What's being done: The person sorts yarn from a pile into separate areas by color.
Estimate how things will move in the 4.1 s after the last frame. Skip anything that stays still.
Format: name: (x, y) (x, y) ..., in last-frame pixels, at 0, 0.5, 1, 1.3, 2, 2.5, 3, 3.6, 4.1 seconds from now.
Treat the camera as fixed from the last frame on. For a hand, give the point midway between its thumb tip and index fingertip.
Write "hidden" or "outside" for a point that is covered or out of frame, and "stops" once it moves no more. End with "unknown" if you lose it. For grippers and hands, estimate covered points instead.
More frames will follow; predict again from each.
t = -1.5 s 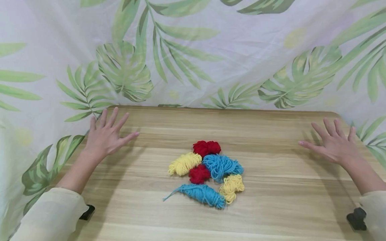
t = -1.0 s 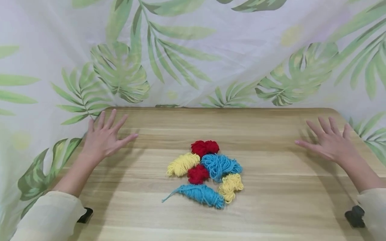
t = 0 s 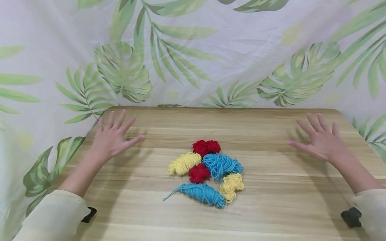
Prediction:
right hand: (284, 130) (277, 131) (270, 132) (267, 133) (260, 136) (254, 138) (247, 141) (241, 144) (238, 144)

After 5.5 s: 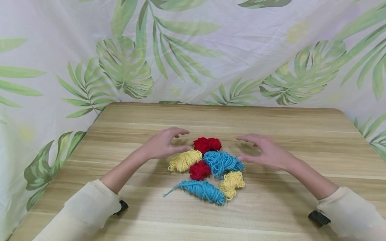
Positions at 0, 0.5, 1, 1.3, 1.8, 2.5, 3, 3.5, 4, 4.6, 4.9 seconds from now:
oblong yellow yarn skein: (185, 160) (185, 160) (185, 160) (185, 160) (185, 159) (182, 153) (176, 148) (171, 143) (164, 139) (154, 137) (150, 137)
left hand: (183, 140) (186, 142) (188, 151) (187, 155) (185, 157) (181, 150) (175, 143) (168, 138) (161, 134) (150, 132) (147, 132)
right hand: (230, 147) (226, 151) (226, 155) (226, 155) (227, 159) (227, 168) (224, 173) (225, 178) stops

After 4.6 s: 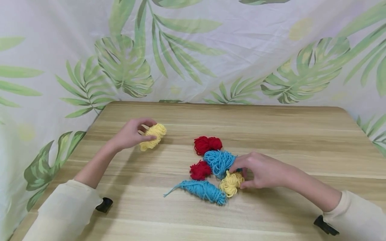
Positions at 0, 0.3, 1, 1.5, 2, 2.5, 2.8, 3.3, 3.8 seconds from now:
oblong yellow yarn skein: (154, 137) (150, 137) (144, 136) (140, 135) (138, 137) (138, 139) stops
tangled yellow yarn bundle: (231, 184) (230, 184) (230, 184) (233, 185) (234, 179) (233, 175) (232, 171) (229, 165) (226, 160)
left hand: (150, 132) (147, 132) (142, 131) (138, 131) (136, 133) (136, 134) stops
right hand: (227, 180) (227, 181) (227, 181) (232, 179) (234, 175) (233, 170) (232, 167) (230, 162) (227, 157)

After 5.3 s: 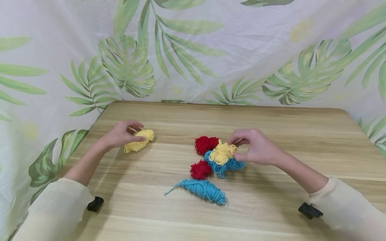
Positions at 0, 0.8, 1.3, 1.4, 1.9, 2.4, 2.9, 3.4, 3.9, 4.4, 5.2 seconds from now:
tangled yellow yarn bundle: (223, 153) (214, 148) (210, 145) (209, 145) (205, 143) (202, 143) (200, 142) (198, 141) (195, 142) (191, 142) (179, 139)
right hand: (223, 150) (214, 145) (211, 144) (210, 143) (206, 143) (202, 141) (200, 141) (199, 140) (195, 141) (191, 141) (179, 137)

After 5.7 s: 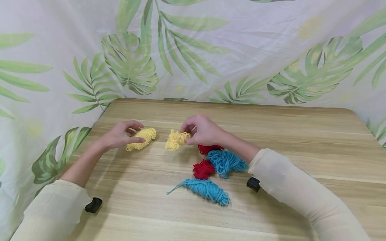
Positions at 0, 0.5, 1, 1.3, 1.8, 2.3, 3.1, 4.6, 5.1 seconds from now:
tangled yellow yarn bundle: (177, 140) (173, 140) (168, 143) (164, 144) (161, 146) (158, 147) stops
left hand: (139, 134) (139, 134) (140, 133) (140, 133) (140, 132) (140, 131) (140, 132) (141, 128) (150, 126)
right hand: (177, 138) (172, 139) (167, 141) (164, 142) (160, 143) (156, 143) (152, 143) (160, 138) (173, 135)

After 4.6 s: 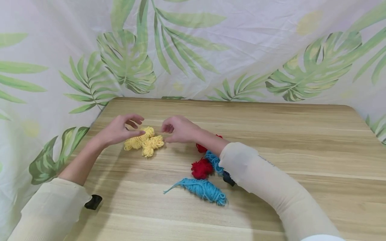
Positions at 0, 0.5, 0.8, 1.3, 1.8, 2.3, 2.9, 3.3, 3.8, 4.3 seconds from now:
larger red yarn bundle: (206, 146) (206, 146) (206, 146) (206, 146) (206, 146) (206, 146) (206, 146) (206, 146) (206, 146) (212, 140)
left hand: (139, 127) (147, 126) (152, 126) (158, 126) (164, 127) (168, 128) (174, 128) (180, 129) (182, 131) (183, 131)
right hand: (158, 137) (171, 134) (177, 133) (189, 132) (199, 133) (206, 136) (210, 138) (213, 138) (210, 140) (214, 140)

